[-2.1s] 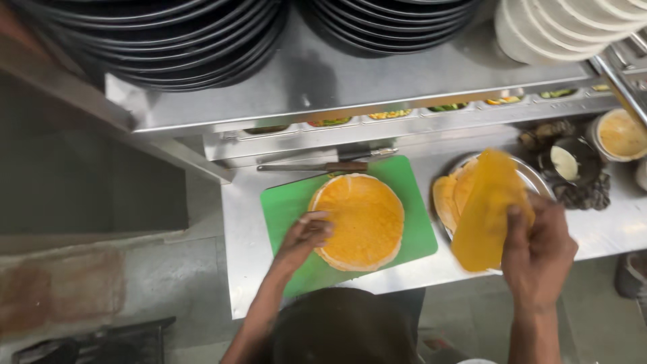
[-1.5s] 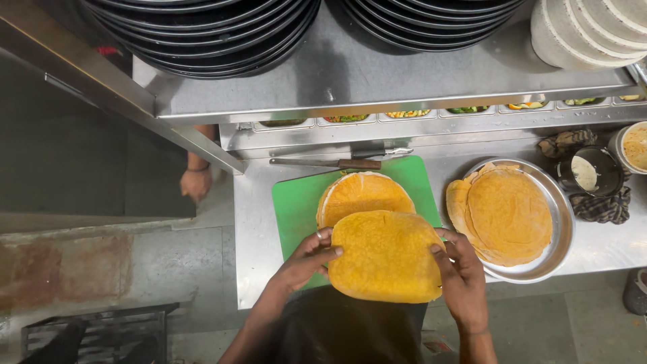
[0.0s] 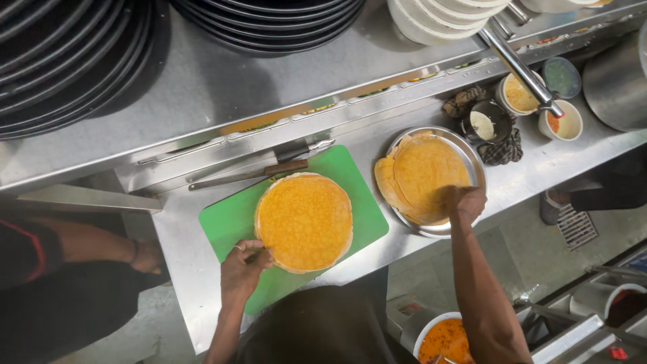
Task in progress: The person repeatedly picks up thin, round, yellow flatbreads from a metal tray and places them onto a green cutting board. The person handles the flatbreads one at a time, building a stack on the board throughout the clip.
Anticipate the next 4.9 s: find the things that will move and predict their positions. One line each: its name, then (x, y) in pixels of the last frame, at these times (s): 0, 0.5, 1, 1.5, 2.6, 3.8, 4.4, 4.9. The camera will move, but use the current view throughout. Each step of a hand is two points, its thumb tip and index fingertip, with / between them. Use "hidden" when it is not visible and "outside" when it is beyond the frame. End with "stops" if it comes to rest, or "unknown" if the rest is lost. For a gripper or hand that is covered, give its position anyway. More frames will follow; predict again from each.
round yellow flatbread: (430, 177) (434, 171) (360, 218) (312, 252) (302, 215) stops
round yellow flatbread: hidden hidden (424, 173) (424, 173) (424, 173) (430, 177) (440, 156) (356, 229)
left hand: (270, 252)/(262, 247) (264, 248)/(258, 244) (292, 221)/(300, 210) (279, 250)/(279, 234) (262, 237)/(251, 227) (266, 243)/(255, 231) (265, 244)/(255, 232) (292, 227)/(303, 211)
right hand: (456, 189)/(464, 192) (460, 173)/(467, 171) (390, 199)/(384, 183) (351, 229)/(345, 218) (448, 179)/(459, 182) (466, 179)/(473, 187) (478, 148)/(487, 141) (389, 207)/(383, 193)

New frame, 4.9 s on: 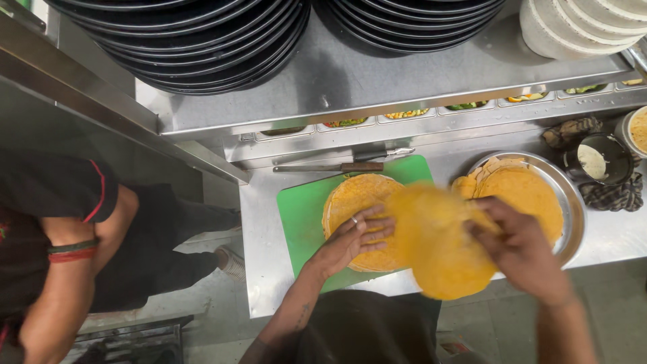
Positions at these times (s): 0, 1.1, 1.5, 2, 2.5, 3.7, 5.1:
round yellow flatbread: (442, 240) (369, 220) (374, 216) (374, 216) (374, 216) hidden hidden
round yellow flatbread: (520, 202) (520, 202) (520, 202) (511, 210) (535, 189) (373, 218) (372, 212)
left hand: (362, 225)/(373, 213) (331, 225)/(326, 219) (329, 220)/(325, 215) (331, 222)/(326, 217) (344, 214)/(329, 195) (330, 212)/(324, 199) (317, 220)/(309, 211)
right hand: (471, 228)/(467, 212) (407, 222)/(415, 210) (455, 220)/(458, 214) (526, 235)/(539, 240) (561, 193)/(568, 190) (412, 223)/(418, 211) (523, 237)/(528, 249)

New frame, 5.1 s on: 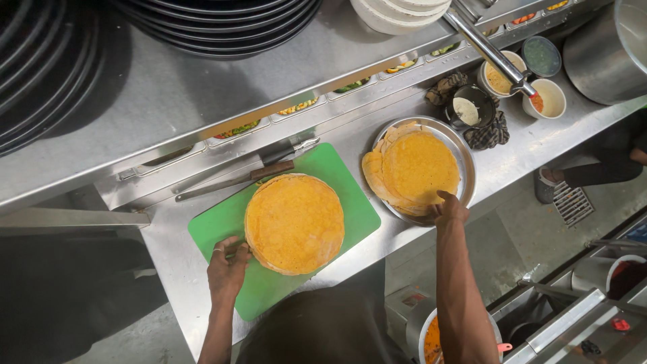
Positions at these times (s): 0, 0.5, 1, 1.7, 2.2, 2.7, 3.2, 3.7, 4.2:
round yellow flatbread: (421, 169) (422, 174) (396, 182) (295, 273) (287, 232) (290, 220) stops
round yellow flatbread: hidden hidden hidden (418, 174) (418, 174) (418, 174) (420, 168) (391, 178) (295, 263)
left hand: (243, 246)/(235, 238) (244, 253)/(234, 242) (262, 252)/(253, 233) (271, 259)/(267, 239) (254, 236)/(240, 222) (257, 237)/(231, 232) (258, 239)/(228, 234) (260, 233)/(235, 219) (269, 267)/(264, 254)
right hand: (440, 193)/(448, 200) (442, 191)/(450, 196) (426, 166)/(424, 162) (334, 225)/(327, 218) (339, 220)/(343, 205) (435, 191)/(451, 194) (444, 186)/(449, 190) (412, 176)/(409, 166) (334, 233)/(326, 229)

